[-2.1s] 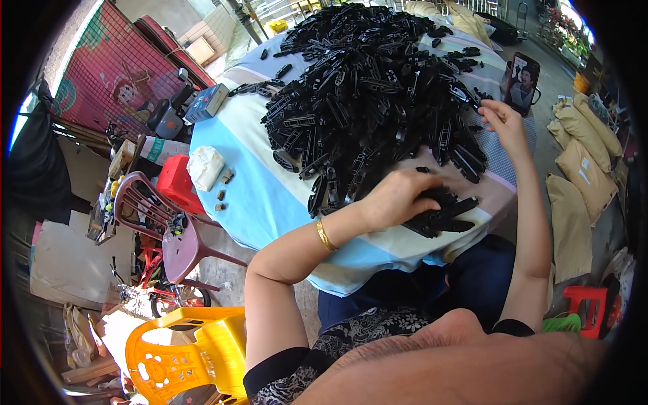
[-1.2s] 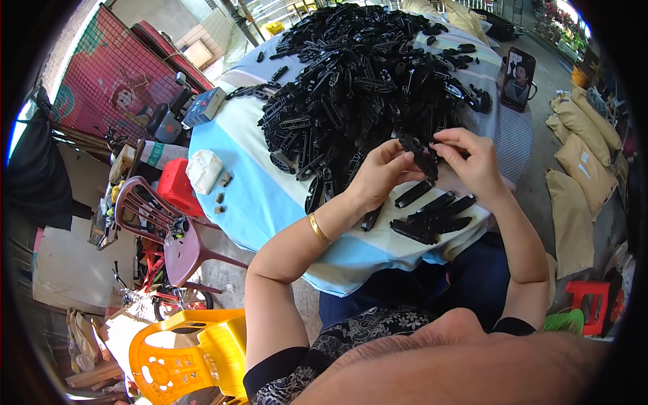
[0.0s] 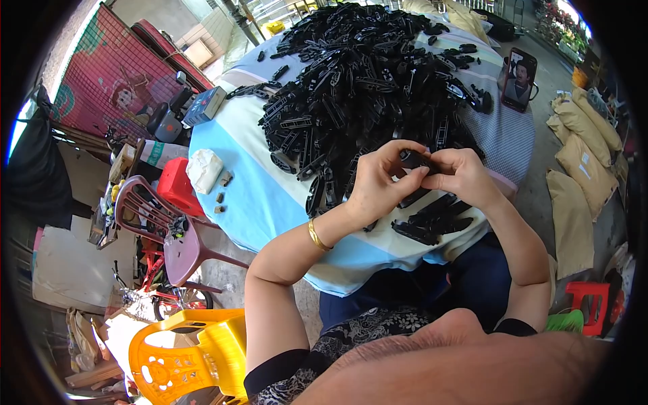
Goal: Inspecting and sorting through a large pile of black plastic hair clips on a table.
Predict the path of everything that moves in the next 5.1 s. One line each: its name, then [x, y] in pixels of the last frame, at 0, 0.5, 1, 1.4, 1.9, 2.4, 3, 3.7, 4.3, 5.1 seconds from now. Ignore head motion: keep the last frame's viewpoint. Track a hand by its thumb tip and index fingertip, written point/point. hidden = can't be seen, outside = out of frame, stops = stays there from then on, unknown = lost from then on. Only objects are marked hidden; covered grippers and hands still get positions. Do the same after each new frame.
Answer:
black plastic hair clip: [418, 160] [420, 173] [429, 184] [429, 184] [429, 184] [429, 184] [429, 184] [429, 184] hidden hidden
black plastic hair clip: [370, 225] [370, 225] [392, 190] [407, 165] [413, 160] [418, 158] [411, 155] [421, 165] [425, 199] [425, 199]
left hand: [419, 172]/[418, 150] [387, 194]/[379, 165] [396, 196]/[412, 167] [408, 159]/[406, 151] [408, 159]/[411, 147] [416, 168]/[414, 151] [412, 161]/[409, 146] [419, 176]/[421, 157] [408, 169]/[400, 154] [411, 165]/[407, 146]
right hand: [422, 183]/[416, 165] [429, 184]/[425, 165] [470, 109]/[470, 99] [464, 125]/[460, 118] [469, 122]/[470, 118] [436, 158]/[435, 150] [429, 166]/[427, 159] [461, 119]/[455, 102] [464, 121]/[466, 115] [436, 145]/[436, 140]

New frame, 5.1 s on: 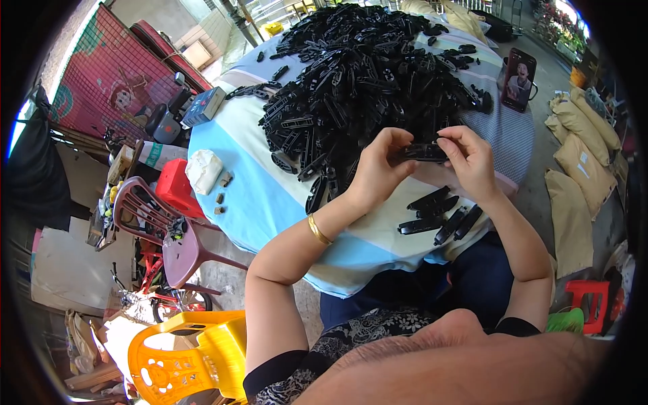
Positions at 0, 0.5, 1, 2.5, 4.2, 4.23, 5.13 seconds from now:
black plastic hair clip: [421, 153] [419, 151] [418, 152] [426, 169] [424, 207] stops
left hand: [412, 164]/[409, 146] [415, 159]/[411, 142] [414, 159]/[410, 141] [420, 187]/[427, 161] [418, 170]/[417, 149] [419, 172]/[417, 152] [421, 169]/[421, 153]
right hand: [437, 144]/[437, 139] [434, 150]/[437, 143] [433, 155]/[436, 150] [433, 179]/[426, 158] [464, 107]/[461, 105] [462, 109]/[458, 107] [432, 157]/[432, 153]

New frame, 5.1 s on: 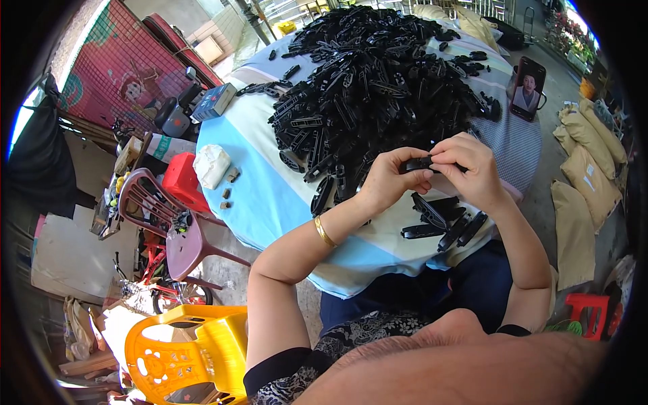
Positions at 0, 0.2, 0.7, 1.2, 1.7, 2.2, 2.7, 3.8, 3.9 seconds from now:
black plastic hair clip: [421, 164] [421, 164] [430, 167] [438, 194] [430, 200] stops
black plastic hair clip: hidden hidden hidden hidden hidden hidden [412, 147] [414, 168] [413, 169]
left hand: [428, 173]/[429, 158] [427, 173]/[427, 158] [426, 176]/[426, 153] [436, 202]/[436, 186] [393, 173]/[397, 155] [379, 189]/[387, 171] [408, 165]/[408, 138] [412, 150]/[423, 159] [412, 152]/[421, 162]
right hand: [439, 162]/[439, 158] [441, 165]/[439, 161] [437, 177]/[433, 161] [483, 113]/[477, 104] [470, 129]/[469, 121] [480, 134]/[474, 122] [454, 134]/[454, 129] [437, 167]/[433, 162] [435, 172]/[431, 166]

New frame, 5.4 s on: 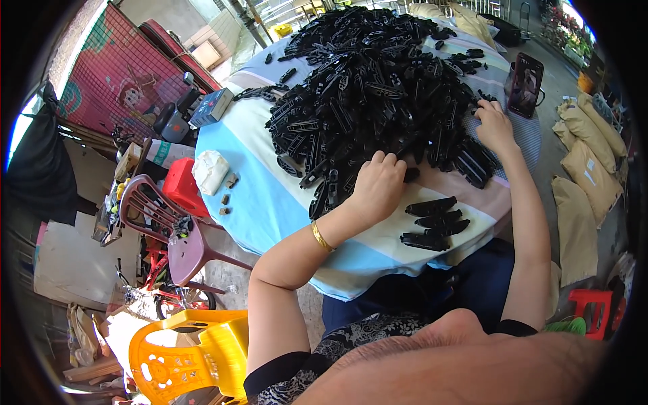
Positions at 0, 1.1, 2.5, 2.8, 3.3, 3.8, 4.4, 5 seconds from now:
black plastic hair clip: [408, 175] [413, 157] [425, 168] [421, 168] [426, 203] stops
black plastic hair clip: hidden hidden hidden hidden hidden [415, 157] [429, 182] [421, 172]
left hand: [401, 187]/[399, 171] [415, 165]/[412, 149] [418, 184]/[421, 161] [417, 183]/[418, 161] [425, 175]/[421, 168] [413, 159]/[417, 150] [432, 188]/[434, 182] [421, 174]/[424, 163]
right hand: [478, 122]/[474, 110] [429, 156]/[429, 150] [430, 180]/[429, 161] [435, 171]/[432, 156] [486, 132]/[489, 121] [458, 125]/[458, 120] [470, 154]/[470, 145] [471, 139]/[470, 131]

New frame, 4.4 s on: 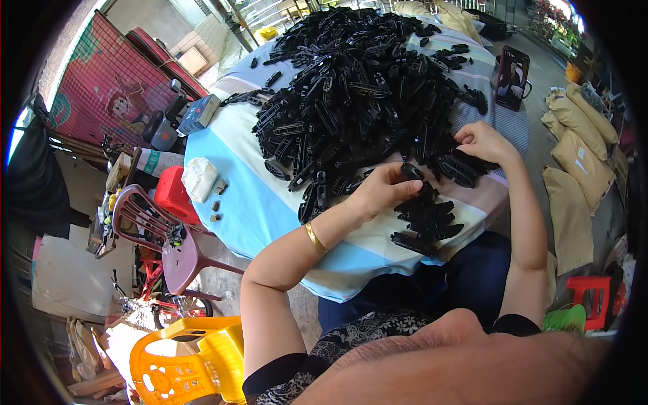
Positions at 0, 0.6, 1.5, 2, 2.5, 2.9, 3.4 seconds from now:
black plastic hair clip: [417, 179] [409, 170] [411, 168] [413, 166] [407, 159] [414, 161] [406, 179]
left hand: [421, 185]/[423, 179] [409, 172]/[412, 160] [409, 171]/[410, 158] [409, 170]/[410, 157] [405, 166]/[406, 151] [401, 155]/[410, 144] [405, 161]/[414, 176]
right hand: [458, 149]/[458, 140] [458, 134]/[458, 126] [457, 142]/[457, 134] [421, 158]/[419, 150] [421, 158]/[421, 151] [428, 155]/[426, 146] [427, 174]/[419, 165]

